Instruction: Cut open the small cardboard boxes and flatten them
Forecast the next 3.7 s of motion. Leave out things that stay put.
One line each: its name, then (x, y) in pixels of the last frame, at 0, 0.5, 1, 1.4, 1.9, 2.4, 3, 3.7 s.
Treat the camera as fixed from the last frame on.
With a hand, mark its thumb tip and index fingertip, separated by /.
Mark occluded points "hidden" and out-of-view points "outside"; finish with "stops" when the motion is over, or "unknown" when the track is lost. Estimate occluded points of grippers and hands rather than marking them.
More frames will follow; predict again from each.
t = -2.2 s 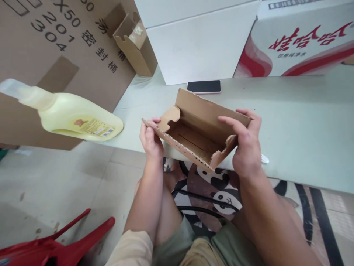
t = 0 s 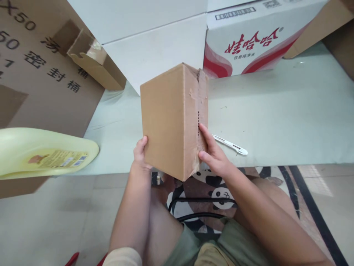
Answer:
small brown cardboard box: (173, 120) (154, 106) (163, 114) (166, 117) stops
white utility knife: (230, 145) (219, 136) (204, 138) (200, 139) (199, 143) (198, 143) (201, 142) (202, 143)
left hand: (141, 135)/(156, 133) (131, 128)/(151, 121) (140, 129)/(150, 126) (144, 130)/(151, 128) (144, 129)/(150, 127) (146, 129)/(152, 126) (144, 130)/(150, 126) (142, 130)/(148, 125)
right hand: (198, 150)/(193, 125) (220, 139)/(221, 139) (201, 140)/(201, 147) (201, 141)/(192, 139) (200, 145)/(194, 149) (199, 145)/(194, 150) (202, 145)/(202, 154) (202, 145)/(203, 154)

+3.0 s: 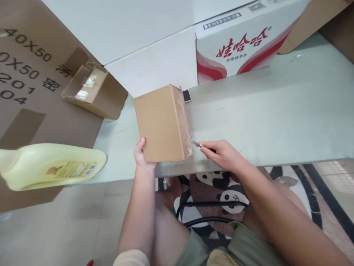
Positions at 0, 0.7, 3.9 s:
white utility knife: (199, 146) (199, 147) (204, 132)
left hand: (145, 137)/(151, 133) (143, 138)/(149, 133) (133, 140)/(131, 134)
right hand: (201, 148)/(202, 157) (200, 148)/(202, 157) (206, 134)/(208, 150)

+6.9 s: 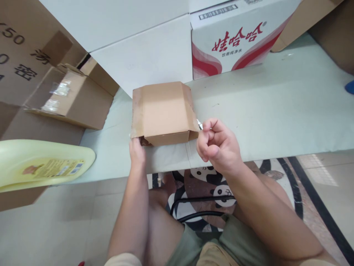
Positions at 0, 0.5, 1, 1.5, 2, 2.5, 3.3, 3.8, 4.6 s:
small brown cardboard box: hidden (164, 113) (164, 114) (170, 118) (164, 123) (173, 122) (171, 131) (160, 138) (167, 149)
right hand: (211, 153)/(206, 133) (227, 216)/(210, 105) (196, 145)/(193, 139) (196, 136)/(193, 126) (206, 123)/(205, 131) (212, 121)/(211, 123) (212, 125)/(212, 126) (212, 123)/(208, 124) (195, 142)/(192, 140)

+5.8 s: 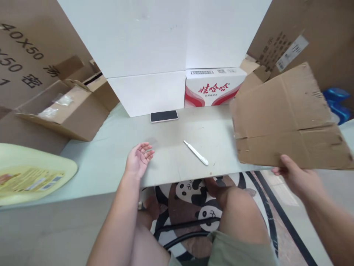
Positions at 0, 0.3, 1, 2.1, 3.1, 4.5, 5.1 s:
small brown cardboard box: (288, 122) (288, 77) (221, 93) (221, 93) (221, 93) hidden hidden
white utility knife: (196, 153) (196, 153) (196, 153) (196, 153) (196, 153) (187, 145) (181, 147)
small cardboard box with shiny tape: (69, 112) (69, 112) (69, 112) (105, 130) (164, 161) (144, 135) (143, 138)
left hand: (141, 144)/(146, 144) (143, 141)/(148, 142) (124, 148)/(124, 147) (48, 180)/(46, 180) (141, 146)/(146, 142) (125, 147)/(134, 142) (125, 149)/(131, 143)
right hand: (280, 154)/(280, 167) (281, 97)/(287, 96) (170, 129)/(169, 125) (98, 140)/(105, 143) (188, 158)/(178, 149) (189, 147)/(186, 154) (187, 151)/(178, 149)

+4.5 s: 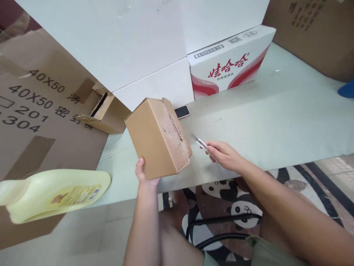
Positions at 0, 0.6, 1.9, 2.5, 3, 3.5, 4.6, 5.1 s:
white utility knife: (204, 145) (196, 150) (224, 134) stops
small cardboard box with shiny tape: (158, 138) (159, 141) (175, 137) (169, 139) (175, 138) (185, 140) (187, 154) (188, 159)
left hand: (140, 157)/(149, 149) (141, 158)/(146, 151) (161, 154)/(165, 148) (139, 154)/(138, 152) (154, 153)/(155, 149) (151, 160)/(156, 154) unknown
right hand: (206, 148)/(204, 155) (204, 154)/(193, 152) (199, 159)/(192, 139) (199, 155)/(195, 148) (195, 160)/(193, 144) (201, 154)/(201, 139) (221, 132)/(211, 138) unknown

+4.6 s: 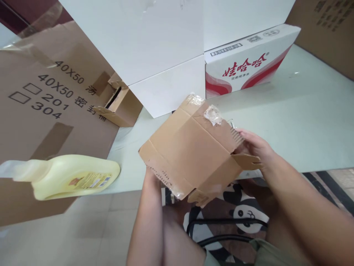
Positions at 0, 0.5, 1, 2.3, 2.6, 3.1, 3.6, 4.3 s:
small cardboard box with shiny tape: (195, 151) (196, 156) (197, 162) (309, 22) stops
small cardboard box with tabbed flaps: (121, 107) (121, 107) (121, 107) (121, 107) (121, 107) (122, 110) (156, 160) (168, 156)

